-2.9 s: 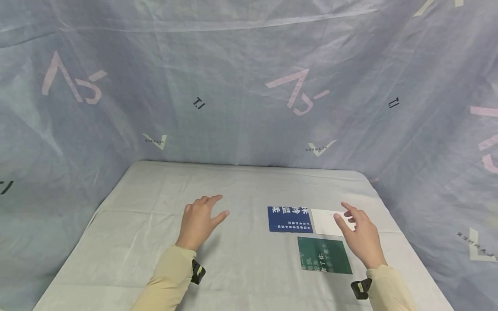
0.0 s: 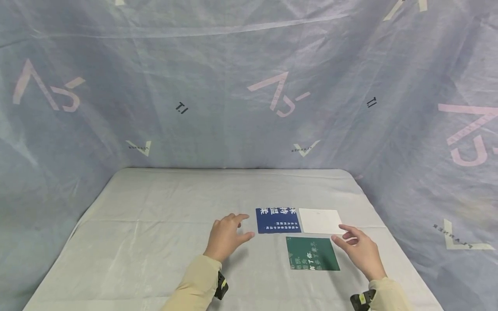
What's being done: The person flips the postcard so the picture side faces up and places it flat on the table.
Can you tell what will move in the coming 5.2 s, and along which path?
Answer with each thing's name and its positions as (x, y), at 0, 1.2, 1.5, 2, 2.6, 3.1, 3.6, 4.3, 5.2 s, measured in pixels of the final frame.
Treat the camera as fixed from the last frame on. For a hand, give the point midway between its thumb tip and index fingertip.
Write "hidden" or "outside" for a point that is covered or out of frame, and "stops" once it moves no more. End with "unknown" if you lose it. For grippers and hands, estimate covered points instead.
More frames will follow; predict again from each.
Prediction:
left hand: (252, 226) (266, 234) (270, 237) (275, 240) (281, 243) (286, 247) (288, 249) (291, 251) (292, 251)
right hand: (338, 232) (338, 241) (338, 243) (337, 244) (335, 246) (335, 247) (333, 248) (332, 249) (330, 250)

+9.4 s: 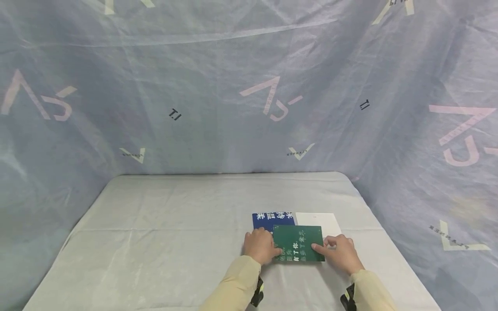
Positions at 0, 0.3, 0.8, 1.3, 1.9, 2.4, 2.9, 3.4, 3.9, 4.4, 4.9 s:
green postcard with white back: (298, 244) (294, 242) (287, 239) (280, 238) (274, 237) (270, 235) (269, 235) (268, 232) (266, 235) (262, 236) (257, 236)
left hand: (277, 254) (272, 251) (266, 249) (259, 249) (251, 249) (247, 248) (245, 247) (243, 241) (238, 238) (234, 235) (235, 235)
right hand: (320, 250) (315, 248) (308, 246) (302, 244) (295, 244) (291, 242) (289, 238) (293, 232) (285, 233) (285, 232) (280, 233)

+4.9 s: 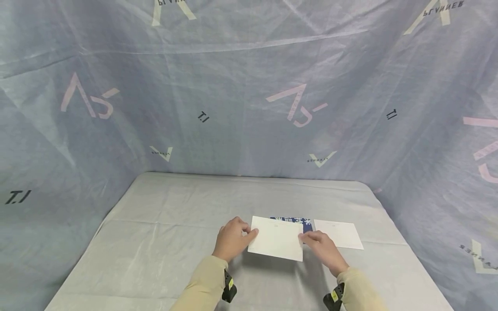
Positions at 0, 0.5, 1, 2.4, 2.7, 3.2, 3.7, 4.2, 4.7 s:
green postcard with white back: (276, 238) (272, 237) (266, 237) (243, 240) (238, 240) (231, 244) (226, 245) (220, 248) (215, 252)
left hand: (255, 236) (250, 235) (245, 236) (219, 240) (215, 241) (209, 243) (203, 245) (197, 247) (192, 251)
right hand: (299, 237) (295, 242) (289, 241) (267, 243) (262, 245) (256, 247) (250, 249) (244, 251) (240, 255)

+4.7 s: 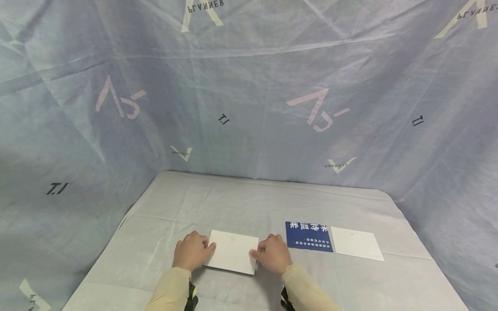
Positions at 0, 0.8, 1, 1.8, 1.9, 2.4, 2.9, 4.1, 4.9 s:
left hand: (209, 249) (208, 253) (209, 252) (209, 250) (209, 250) (219, 246) (228, 243) (245, 242) (254, 241)
right hand: (256, 257) (253, 260) (253, 261) (253, 262) (254, 259) (260, 252) (267, 251) (285, 245) (299, 242)

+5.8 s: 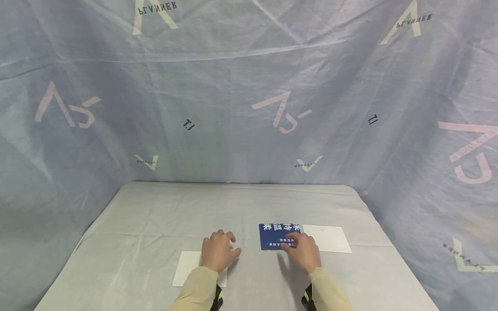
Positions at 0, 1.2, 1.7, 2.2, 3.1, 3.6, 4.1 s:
left hand: (237, 247) (249, 246) (255, 246) (260, 246) (263, 247) stops
right hand: (285, 242) (302, 240) stops

